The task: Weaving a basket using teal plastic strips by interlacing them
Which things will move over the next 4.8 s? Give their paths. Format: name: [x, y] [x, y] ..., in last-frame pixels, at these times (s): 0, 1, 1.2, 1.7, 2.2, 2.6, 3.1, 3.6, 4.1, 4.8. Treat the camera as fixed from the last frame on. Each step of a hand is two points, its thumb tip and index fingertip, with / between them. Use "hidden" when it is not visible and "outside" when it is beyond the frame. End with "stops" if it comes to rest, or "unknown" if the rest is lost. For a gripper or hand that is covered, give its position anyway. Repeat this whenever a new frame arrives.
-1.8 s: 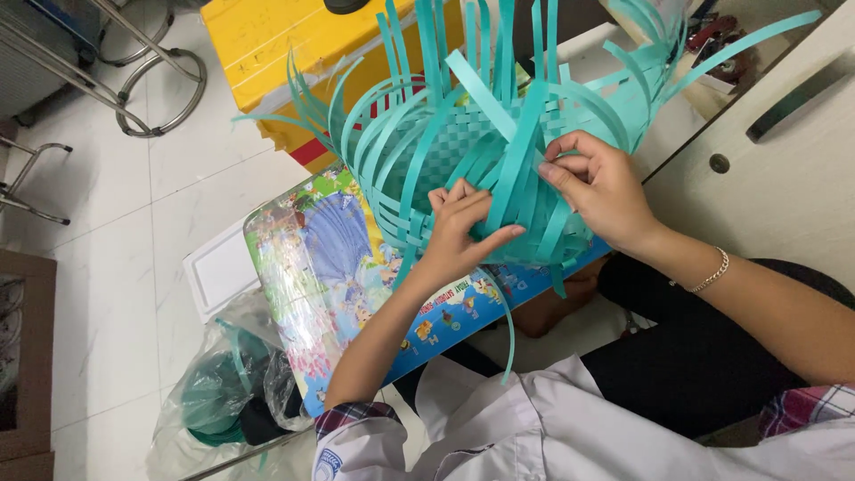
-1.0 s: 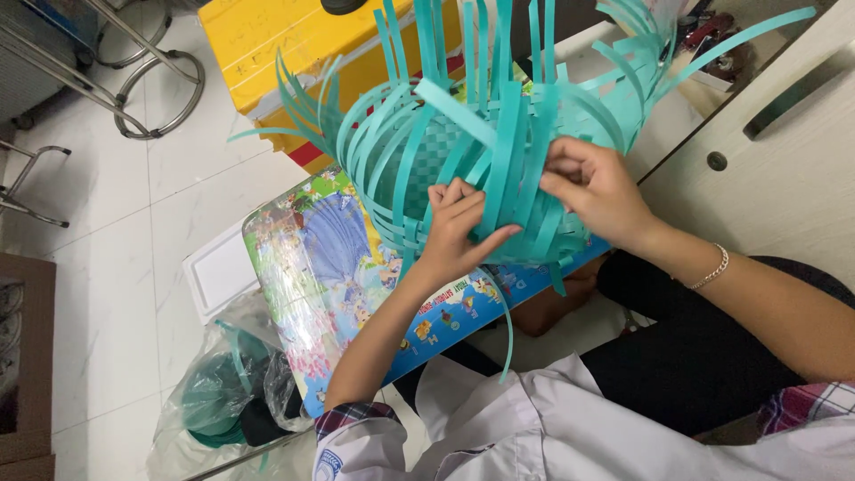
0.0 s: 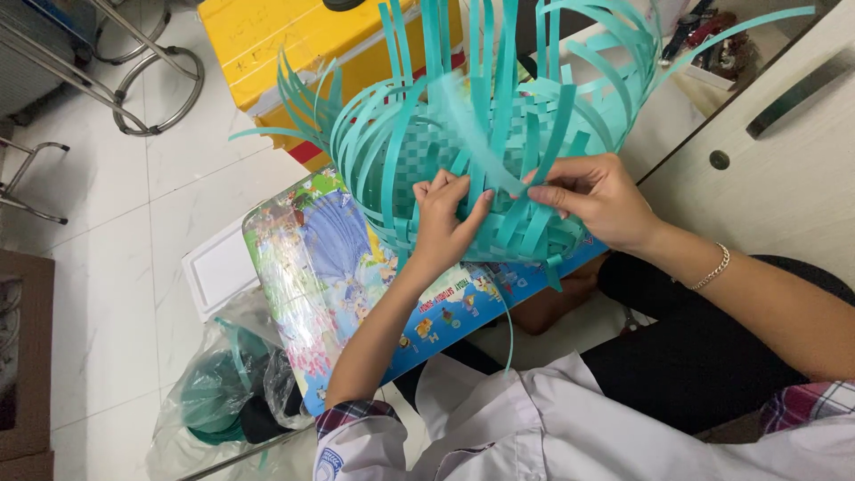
left hand: [492, 189]/[465, 213] [496, 203]/[494, 159] [501, 201]/[495, 172] [505, 223]/[498, 207] [493, 198]/[493, 177] [490, 196]/[479, 195] [491, 195]/[482, 199] [496, 195]/[484, 197] [509, 198]/[496, 204] [499, 210]/[510, 204]
right hand: [530, 192]/[526, 187] [528, 186]/[543, 182] [526, 190]/[538, 184] [533, 185]/[548, 182] [541, 165]/[538, 173] [569, 137]/[571, 142] [536, 174]/[552, 177] [548, 149]/[571, 159] [539, 157]/[538, 149] [556, 138]/[557, 124]

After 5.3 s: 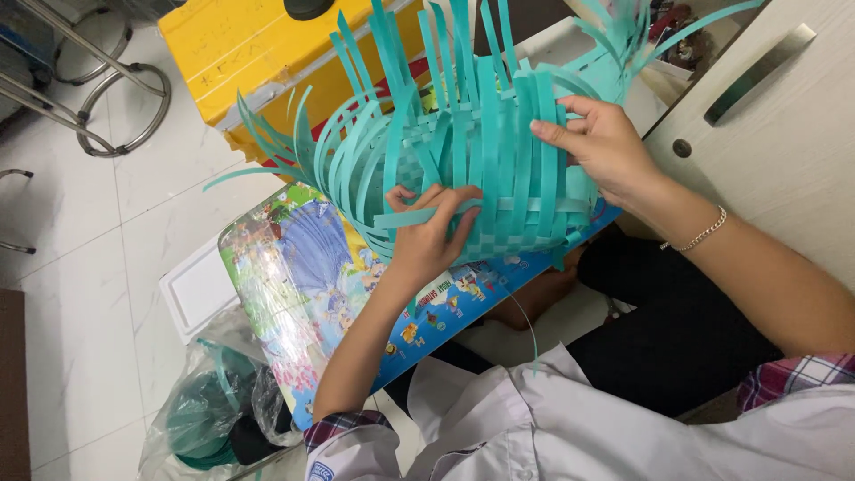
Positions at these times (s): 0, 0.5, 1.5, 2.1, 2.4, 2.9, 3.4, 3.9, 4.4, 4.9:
left hand: [474, 206]/[487, 191] [470, 203]/[472, 201] [468, 199]/[480, 190] [464, 198]/[485, 186] [459, 202]/[473, 173] [467, 208]/[480, 189] [473, 217]/[484, 207] [468, 220]/[483, 215] [380, 209]/[313, 173] [373, 200]/[399, 183]
right hand: [549, 124]/[550, 113] [530, 156]/[549, 83] [541, 133]/[539, 133] [492, 197]/[499, 189] [481, 208]/[469, 183] [481, 209]/[487, 197] [474, 230]/[484, 201] [480, 218]/[483, 209] [482, 217]/[495, 202] [480, 220]/[490, 204]

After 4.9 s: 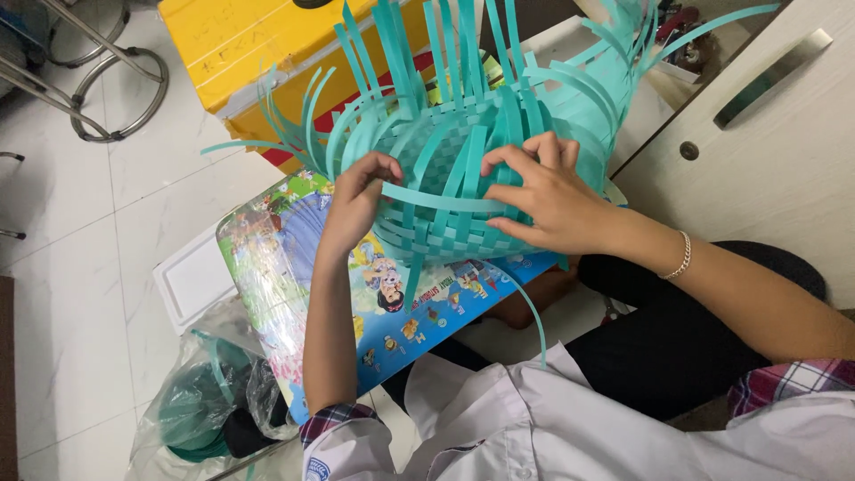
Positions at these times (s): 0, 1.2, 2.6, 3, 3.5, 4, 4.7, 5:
left hand: [380, 194]/[407, 178] [477, 220]/[441, 145] [487, 227]/[458, 164] [473, 224]/[457, 164] [464, 202]/[457, 152] [469, 221]/[466, 168] [473, 228]/[450, 154] [457, 223]/[450, 204]
right hand: [489, 218]/[499, 202] [483, 225]/[493, 206] [487, 204]/[502, 193] [491, 199]/[510, 195] [495, 197]/[511, 192] [482, 203]/[510, 195] [481, 200]/[502, 193] [489, 196]/[507, 194]

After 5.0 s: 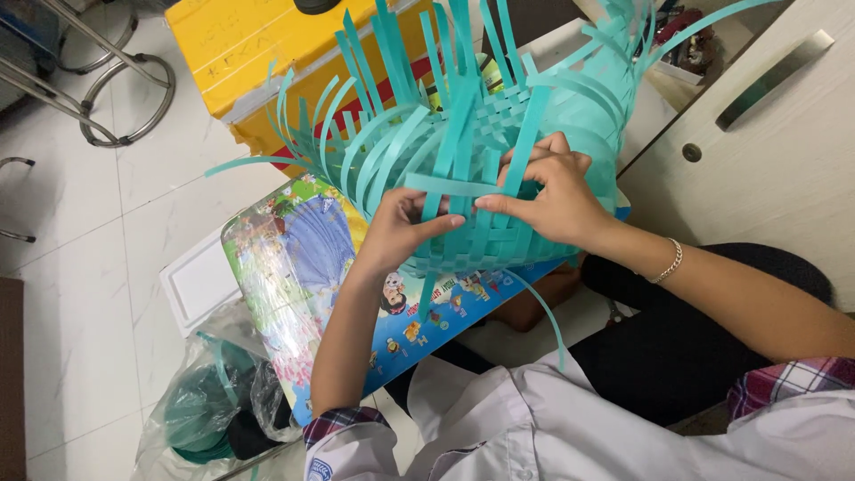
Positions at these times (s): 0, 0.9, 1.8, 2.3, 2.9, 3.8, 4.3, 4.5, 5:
left hand: [455, 227]/[448, 207] [455, 211]/[455, 202] [462, 206]/[450, 208] [464, 205]/[452, 190] [425, 180]/[434, 172] [431, 183]/[444, 175] [422, 187]/[436, 195] [402, 189]/[412, 197] [468, 241]/[458, 211]
right hand: [487, 200]/[505, 197] [490, 196]/[500, 186] [476, 202]/[490, 166] [482, 196]/[485, 163] [485, 193]/[491, 158] [540, 162]/[588, 62] [551, 248]/[590, 201] [534, 251]/[569, 212] [514, 263]/[547, 239]

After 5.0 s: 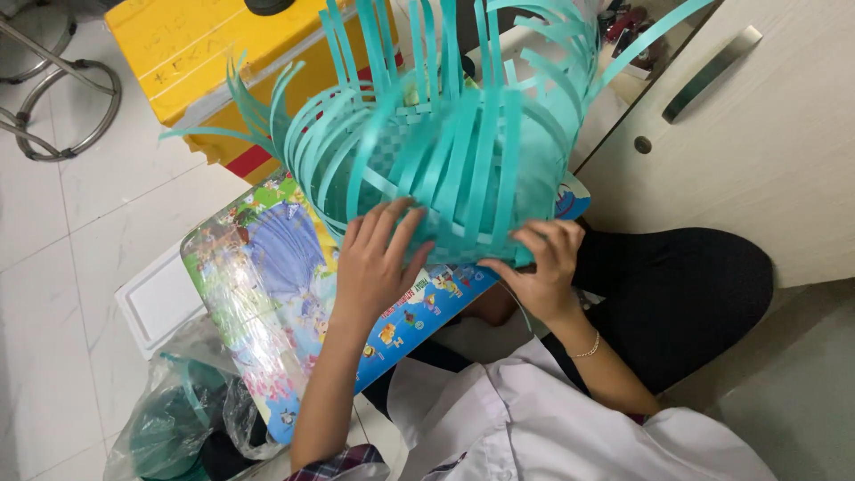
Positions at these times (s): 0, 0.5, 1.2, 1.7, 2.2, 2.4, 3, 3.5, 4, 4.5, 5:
teal woven plastic basket: [436, 158] [440, 160] [440, 169] [432, 170] [429, 171] [431, 171] [427, 169] [429, 171] [431, 172] [426, 175] [424, 175]
left hand: [434, 241]/[423, 211] [433, 275]/[428, 275] [449, 284]/[434, 260] [446, 280]/[442, 271] [450, 287]/[456, 279] [449, 286]/[457, 280] [455, 295]/[453, 272] [419, 261]/[421, 234] [422, 254]/[423, 231] [420, 250]/[410, 230] [419, 255]/[410, 230]
right hand: [483, 259]/[513, 234] [438, 284]/[457, 275] [456, 324]/[457, 281] [494, 248]/[489, 240] [473, 256]/[477, 247] [476, 252]/[480, 227] [453, 251]/[465, 235] [472, 272]/[485, 245] [471, 287]/[487, 269] [466, 293]/[482, 279] [474, 310]/[487, 291]

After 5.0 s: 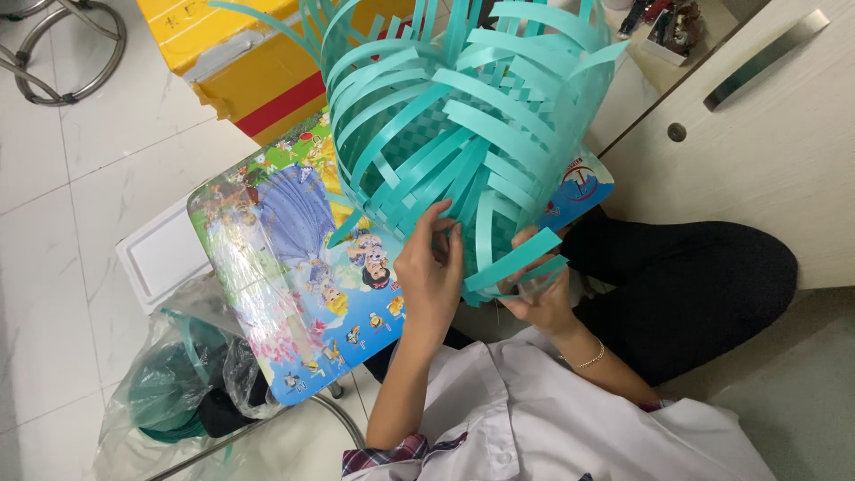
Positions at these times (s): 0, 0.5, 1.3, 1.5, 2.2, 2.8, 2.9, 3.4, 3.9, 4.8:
teal woven plastic basket: [462, 144] [467, 142] [473, 140] [476, 141] [475, 141] [473, 141] [473, 141] [472, 142] [477, 141] [481, 135]
left hand: [451, 229]/[445, 202] [457, 232]/[458, 212] [482, 241]/[481, 217] [482, 239]/[479, 215] [484, 241]/[482, 214] [482, 240]/[475, 216] [482, 239]/[475, 218] [490, 249]/[482, 235] [485, 242]/[479, 232] [485, 241]/[511, 235]
right hand: [500, 291]/[514, 273] [509, 284]/[514, 272] [519, 251]/[511, 223] [509, 253]/[506, 223] [522, 237]/[515, 221] [509, 251]/[519, 236] [506, 252]/[516, 238] [509, 250]/[513, 229] [529, 246]/[524, 229] [526, 225]/[531, 214]

